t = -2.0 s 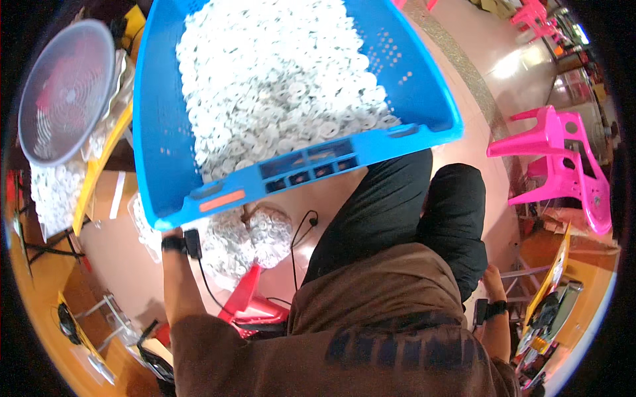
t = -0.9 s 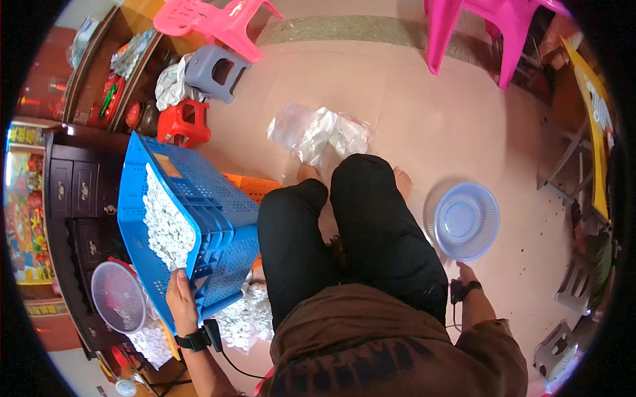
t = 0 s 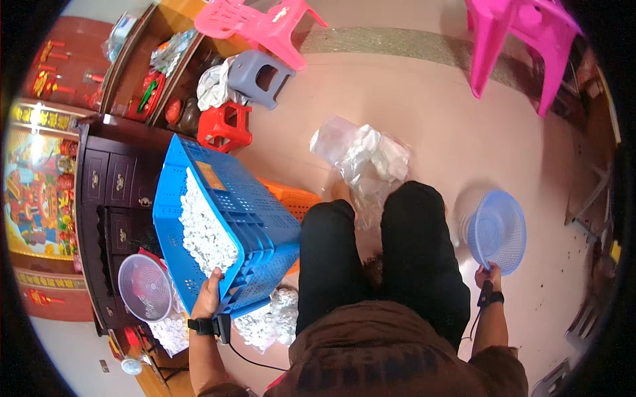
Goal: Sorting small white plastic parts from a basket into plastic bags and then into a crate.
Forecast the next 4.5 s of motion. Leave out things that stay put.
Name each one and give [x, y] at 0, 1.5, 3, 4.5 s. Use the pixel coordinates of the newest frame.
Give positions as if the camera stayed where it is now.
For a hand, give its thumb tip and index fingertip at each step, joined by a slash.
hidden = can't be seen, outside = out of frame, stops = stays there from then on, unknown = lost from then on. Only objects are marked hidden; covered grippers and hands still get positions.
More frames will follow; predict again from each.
round light blue plastic basket: [496, 232] [352, 185] [301, 120] [279, 183]
left hand: [214, 268]/[225, 281] [152, 245]/[156, 247] [196, 218]/[196, 213] [203, 215]/[203, 208]
right hand: [488, 260]/[485, 264] [429, 226]/[422, 222] [367, 226]/[416, 161] [240, 247]/[320, 179]

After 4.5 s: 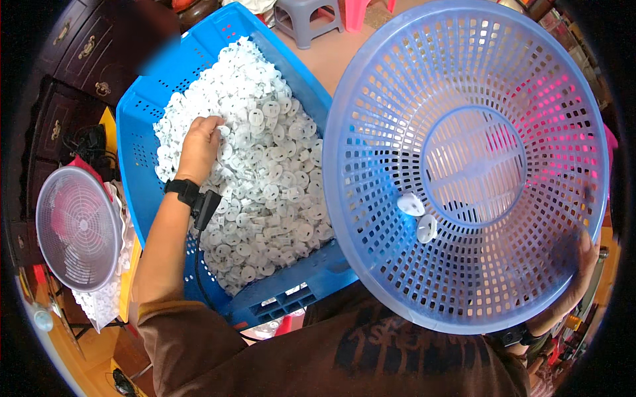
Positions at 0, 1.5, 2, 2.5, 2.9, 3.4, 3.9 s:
round light blue plastic basket: [467, 166] [471, 187] [469, 188] [466, 188] [468, 188] [472, 189] [473, 193]
small round white plastic part: [410, 204] [397, 202] [394, 199] [391, 199] [392, 197] [397, 197] [402, 194]
small round white plastic part: [426, 228] [422, 241] [419, 240] [416, 240] [417, 238] [421, 237] [440, 244]
small round white plastic part: hidden [412, 228] [408, 225] [406, 225] [407, 224] [411, 223] [428, 212]
small round white plastic part: hidden hidden hidden hidden [237, 117] [278, 92] [413, 234]
left hand: [216, 131]/[221, 120] [231, 127]/[231, 120] [229, 98]/[224, 100] [246, 121]/[238, 115] [245, 122]/[241, 115] [252, 98]/[264, 95] [263, 146]/[257, 123]
right hand: [591, 243]/[578, 218] [589, 260]/[585, 219] [589, 257]/[586, 222] [593, 253]/[586, 216] [594, 252]/[585, 213] [593, 246]/[581, 203] [594, 266]/[588, 227]

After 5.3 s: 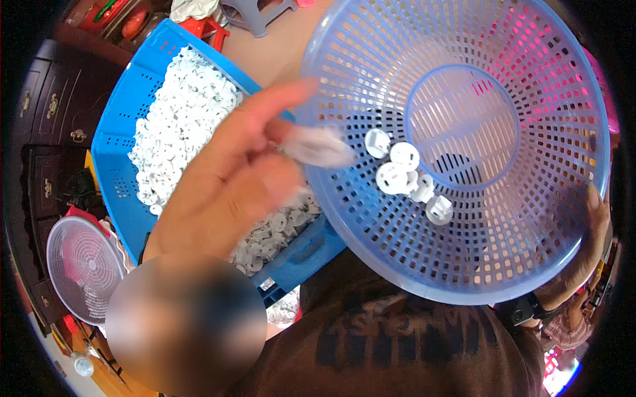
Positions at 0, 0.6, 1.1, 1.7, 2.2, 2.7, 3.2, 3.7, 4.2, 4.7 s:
small round white plastic part: [320, 147] [442, 184] [441, 184] [438, 181] [439, 183] [438, 182] [441, 181] [449, 185] [440, 183] [437, 184]
left hand: [281, 139]/[281, 93] [247, 151]/[236, 126] [238, 135]/[231, 123] [233, 159]/[235, 156] [266, 170]/[259, 162] [265, 194]/[263, 174] [244, 182]/[242, 176] [284, 109]/[298, 76] [249, 162]/[242, 140] [215, 123]/[237, 112]
right hand: [601, 200]/[570, 150] [597, 194]/[587, 154] [591, 196]/[584, 159] [589, 186]/[581, 150] [589, 185]/[577, 147] [589, 184]/[570, 151] [585, 182]/[574, 150] [604, 185]/[578, 144] [590, 182]/[574, 149] [587, 180]/[573, 148]

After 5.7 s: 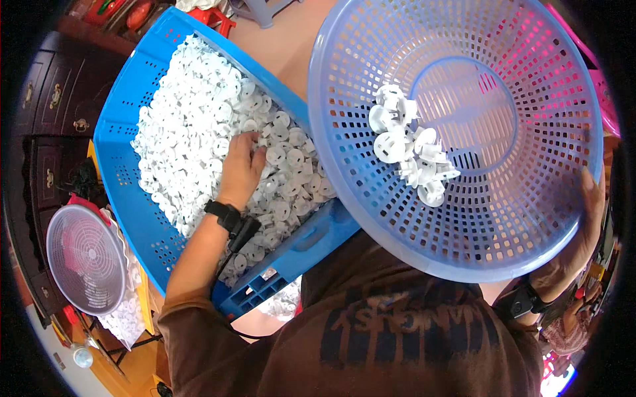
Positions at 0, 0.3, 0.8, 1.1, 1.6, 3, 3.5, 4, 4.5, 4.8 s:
round light blue plastic basket: [458, 123] [457, 125] [464, 137] [464, 134] [466, 138] [461, 134] stops
small round white plastic part: [381, 118] [379, 118] [386, 138] [384, 136] [387, 136] [385, 130] stops
small round white plastic part: [431, 194] [430, 192] [439, 210] [441, 207] [440, 208] [436, 203] stops
small round white plastic part: [389, 148] [388, 147] [396, 168] [396, 167] [396, 168] [393, 160] [393, 159] [392, 159] [393, 161] [387, 159]
left hand: [261, 150]/[257, 137] [238, 141]/[245, 140] [261, 147]/[253, 141] [225, 134]/[232, 128] [274, 102]/[285, 53] [226, 143]/[238, 135] [244, 169]/[246, 165] [250, 170]/[254, 165] [299, 124]/[318, 106] [253, 162]/[250, 148]
right hand: [588, 177]/[576, 145] [586, 173]/[578, 138] [595, 188]/[587, 153] [592, 184]/[581, 147] [597, 184]/[579, 152] [586, 179]/[574, 146] stops

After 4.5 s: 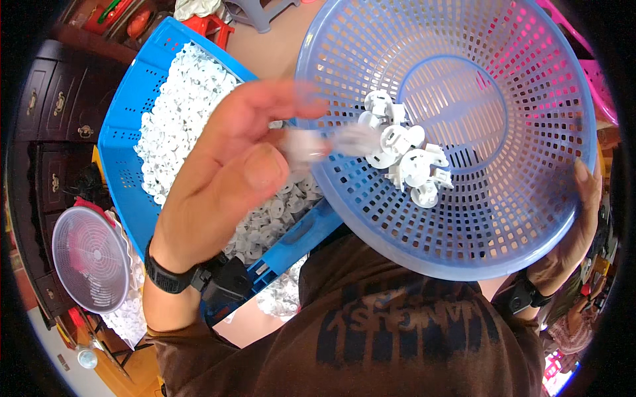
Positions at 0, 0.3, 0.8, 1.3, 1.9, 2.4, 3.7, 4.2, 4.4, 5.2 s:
small round white plastic part: hidden hidden [266, 195] [256, 187] [320, 145] hidden hidden hidden hidden hidden
left hand: [270, 121]/[291, 104] [249, 163]/[246, 150] [258, 207]/[262, 190] [255, 193]/[252, 183] [273, 137]/[278, 90] [274, 178]/[272, 155] [277, 158]/[273, 135] [282, 160]/[284, 139] [264, 153]/[268, 149] [302, 115]/[317, 99]

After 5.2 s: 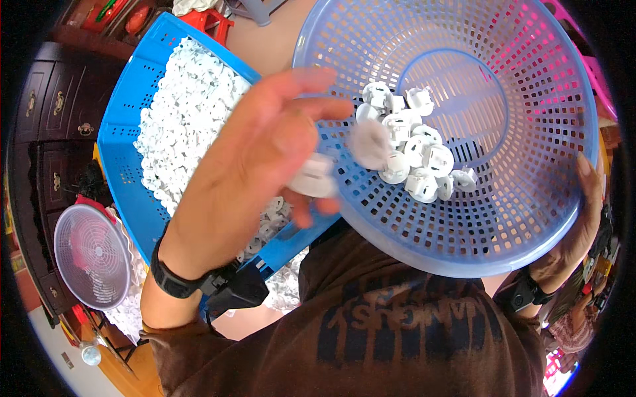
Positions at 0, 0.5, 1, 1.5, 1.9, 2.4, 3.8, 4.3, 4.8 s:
round light blue plastic basket: [448, 119] [447, 121] [451, 119] [453, 130] [439, 161] [446, 165] [444, 169] [447, 170] [453, 176]
small round white plastic part: [367, 114] [369, 118] [373, 113] [381, 143] [363, 203] [366, 218] [368, 224] [371, 225] [376, 217]
small round white plastic part: hidden hidden [267, 168] [236, 186] [204, 205] hidden hidden hidden hidden
left hand: [292, 106]/[310, 89] [274, 169]/[273, 150] [269, 174]/[268, 165] [237, 165]/[240, 155] [186, 168]/[199, 132] [180, 105]/[209, 74] [207, 163]/[208, 154] [241, 169]/[239, 154] [264, 179]/[259, 154]
right hand: [583, 159]/[568, 124] [583, 158]/[568, 124] [583, 158]/[570, 125] [592, 168]/[569, 135] [609, 209]/[579, 164] [603, 243]/[586, 207] [605, 233]/[584, 188] [597, 237]/[572, 193] [600, 252]/[583, 221]

